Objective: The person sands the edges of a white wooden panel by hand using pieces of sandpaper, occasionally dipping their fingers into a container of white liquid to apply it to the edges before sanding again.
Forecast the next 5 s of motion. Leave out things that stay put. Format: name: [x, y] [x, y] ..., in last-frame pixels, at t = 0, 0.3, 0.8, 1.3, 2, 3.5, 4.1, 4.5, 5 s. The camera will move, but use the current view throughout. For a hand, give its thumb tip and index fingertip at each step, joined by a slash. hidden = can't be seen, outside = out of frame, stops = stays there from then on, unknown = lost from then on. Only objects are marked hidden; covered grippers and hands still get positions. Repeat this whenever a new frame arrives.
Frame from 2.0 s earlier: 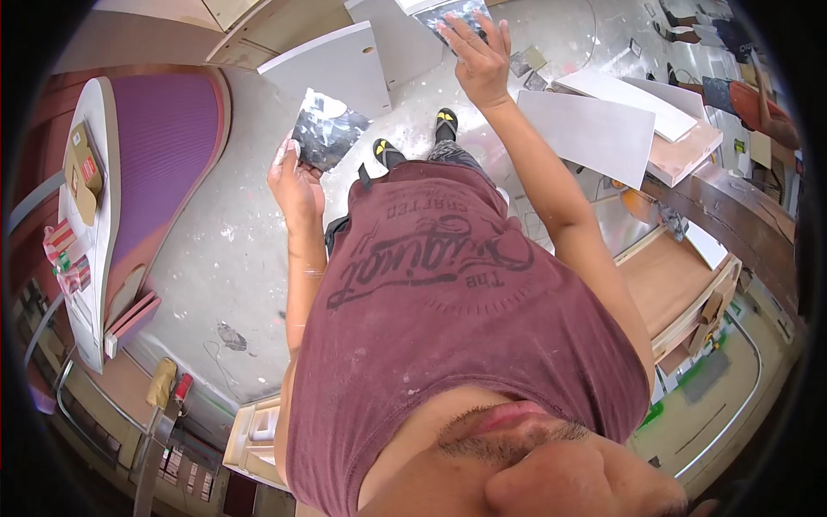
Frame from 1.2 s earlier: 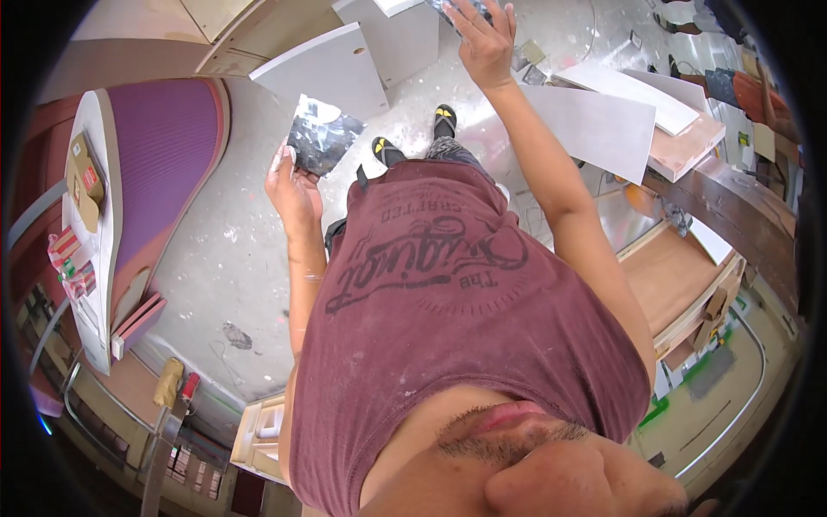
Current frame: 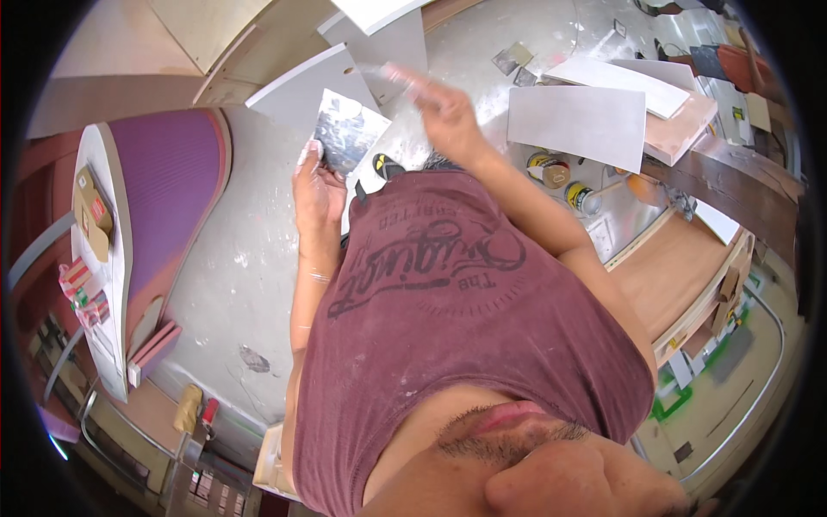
dark metal scraper blade with a blob of white putty: [346, 131] [355, 135] [317, 126] [306, 142] [295, 155] [305, 134] [298, 156] [323, 125] [347, 98]
putty-smeared rectangular metal scraper blade: [392, 76] [381, 98] outside outside [385, 33] hidden hidden [356, 106] [488, 75]
left hand: [313, 145]/[321, 137] [327, 134]/[338, 120] [287, 136]/[295, 129] [279, 153]/[289, 149] [273, 164]/[282, 157] [277, 150]/[282, 145] [273, 170]/[281, 163] [290, 134]/[301, 121] [320, 106]/[324, 93]
right hand: [417, 99]/[390, 78] [420, 129]/[377, 110] outside outside [391, 60]/[391, 34] outside [347, 85]/[349, 69] [365, 118]/[353, 95] [494, 79]/[491, 69]

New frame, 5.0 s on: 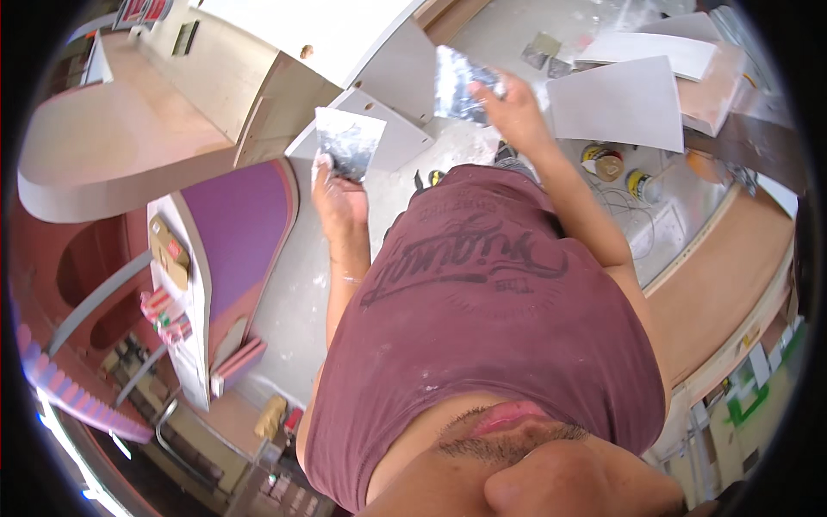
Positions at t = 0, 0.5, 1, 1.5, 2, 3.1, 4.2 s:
dark metal scraper blade with a blob of white putty: [348, 142] [398, 135] [381, 141] [327, 172] [304, 172] [304, 167] [304, 165]
putty-smeared rectangular metal scraper blade: [465, 87] [467, 86] [430, 111] [397, 101] [381, 98] [384, 94] [387, 84]
left hand: [324, 156]/[327, 143] [374, 152]/[377, 136] [367, 159]/[368, 143] [302, 185]/[304, 171] [279, 182]/[286, 167] [279, 176]/[286, 161] [278, 175]/[285, 160]
right hand: [469, 89]/[469, 78] [477, 81]/[461, 68] [436, 105]/[421, 85] [406, 93]/[407, 88] [390, 91]/[391, 77] stops

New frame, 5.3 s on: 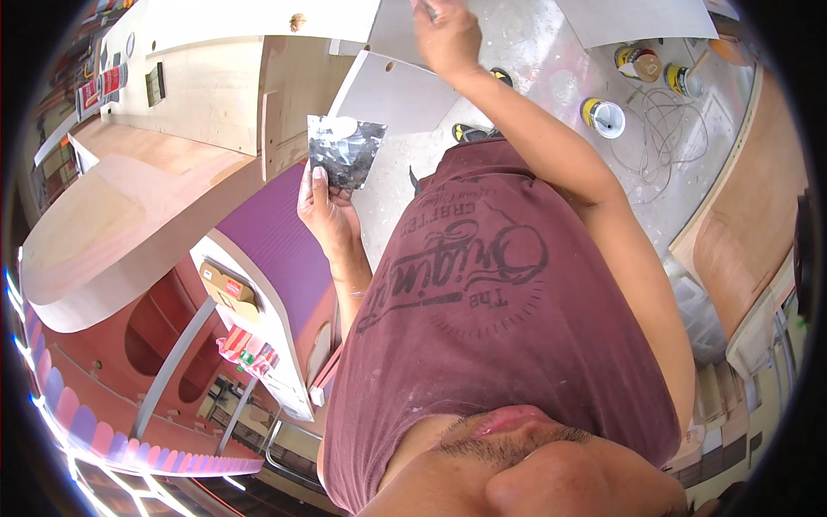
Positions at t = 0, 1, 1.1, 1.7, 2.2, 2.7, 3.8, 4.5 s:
dark metal scraper blade with a blob of white putty: [344, 150] [344, 149] [343, 151] [343, 142] [344, 137] [342, 130] stops
putty-smeared rectangular metal scraper blade: [421, 8] outside outside outside hidden hidden outside hidden
left hand: [316, 170]/[318, 152] [318, 168]/[318, 150] [317, 169]/[316, 152] [316, 161]/[319, 143] [316, 156]/[318, 136] [316, 149]/[318, 130] stops
right hand: [420, 7]/outside outside outside outside outside outside outside outside

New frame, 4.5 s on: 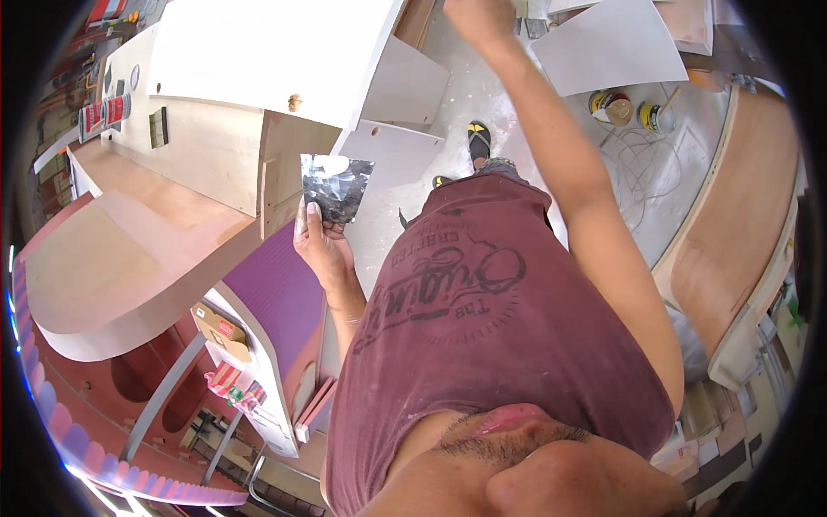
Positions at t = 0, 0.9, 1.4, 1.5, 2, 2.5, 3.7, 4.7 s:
dark metal scraper blade with a blob of white putty: [335, 187] [329, 205] [325, 219] [327, 218] [332, 220] [344, 202] [413, 59] [325, 175]
putty-smeared rectangular metal scraper blade: hidden [371, 90] [415, 105] [432, 93] [383, 135] [391, 206] outside outside
left hand: [309, 207]/[310, 189] [306, 223]/[308, 207] [304, 238]/[305, 220] [306, 237]/[307, 220] [308, 240]/[311, 223] [320, 217]/[322, 199] [380, 90]/[376, 76] [314, 210]/[313, 194]
right hand: outside [395, 116]/[387, 93] [427, 118]/[422, 91] [432, 100]/[433, 76] [392, 140]/[394, 119] [395, 214]/[388, 195] outside outside

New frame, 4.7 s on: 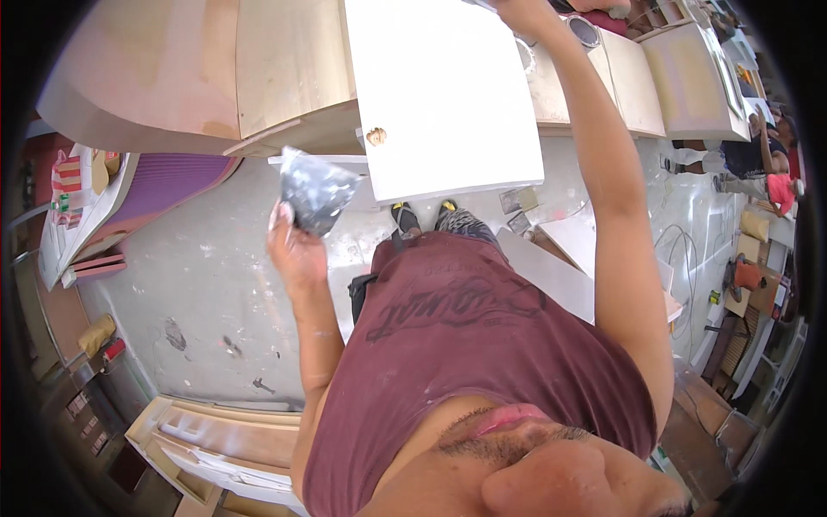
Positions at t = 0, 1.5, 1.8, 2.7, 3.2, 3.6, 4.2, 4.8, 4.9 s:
dark metal scraper blade with a blob of white putty: [317, 190] [305, 233] [299, 246] [305, 276] [308, 261] [307, 266] stops
putty-smeared rectangular metal scraper blade: [483, 4] [457, 147] [458, 42] [392, 61] [365, 71] [371, 62] [380, 49] [425, 101] [437, 117]
left hand: [283, 203]/[293, 187] [278, 248]/[285, 241] [274, 264]/[281, 255] [287, 301]/[290, 293] [289, 281]/[292, 277] [287, 286]/[291, 283] [287, 292]/[292, 285] [287, 284]/[291, 282] [286, 290]/[291, 290]
right hand: [495, 1]/outside [486, 150]/[450, 140] [487, 47]/[448, 37] outside [386, 76]/[368, 72] outside [400, 48]/[374, 49] outside outside

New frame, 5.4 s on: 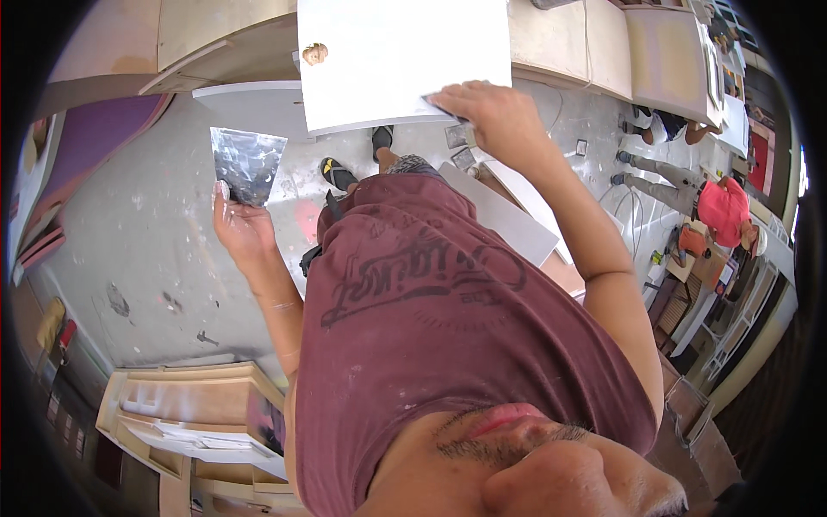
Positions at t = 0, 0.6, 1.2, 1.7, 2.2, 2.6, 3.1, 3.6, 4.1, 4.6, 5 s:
dark metal scraper blade with a blob of white putty: [247, 165] [242, 180] [261, 160] [250, 126] [220, 136] [159, 122] [176, 113] [184, 114] [397, 77] [373, 148] [360, 148]
putty-smeared rectangular metal scraper blade: [442, 105] [421, 57] outside outside outside outside [495, 8] outside [501, 39] [434, 149] [464, 164]
large white wooden panel with a hinge hole: [403, 54] [403, 54] [403, 54] outside outside [328, 16] [343, 27] [357, 26] [376, 36] stops
left hand: [217, 187]/[225, 179] [217, 194]/[223, 187] [227, 157]/[238, 147] [234, 103]/[250, 100] [206, 111]/[220, 111] [150, 102]/[164, 95] [163, 89]/[180, 81] [168, 96]/[181, 89] [349, 77]/[353, 67] [339, 147]/[332, 145] [316, 163]/[313, 158]
right hand: [482, 106]/[437, 92] [445, 70]/[420, 46] outside outside outside outside outside outside [520, 49]/[512, 31] [438, 161]/[427, 126] [474, 170]/[469, 134]

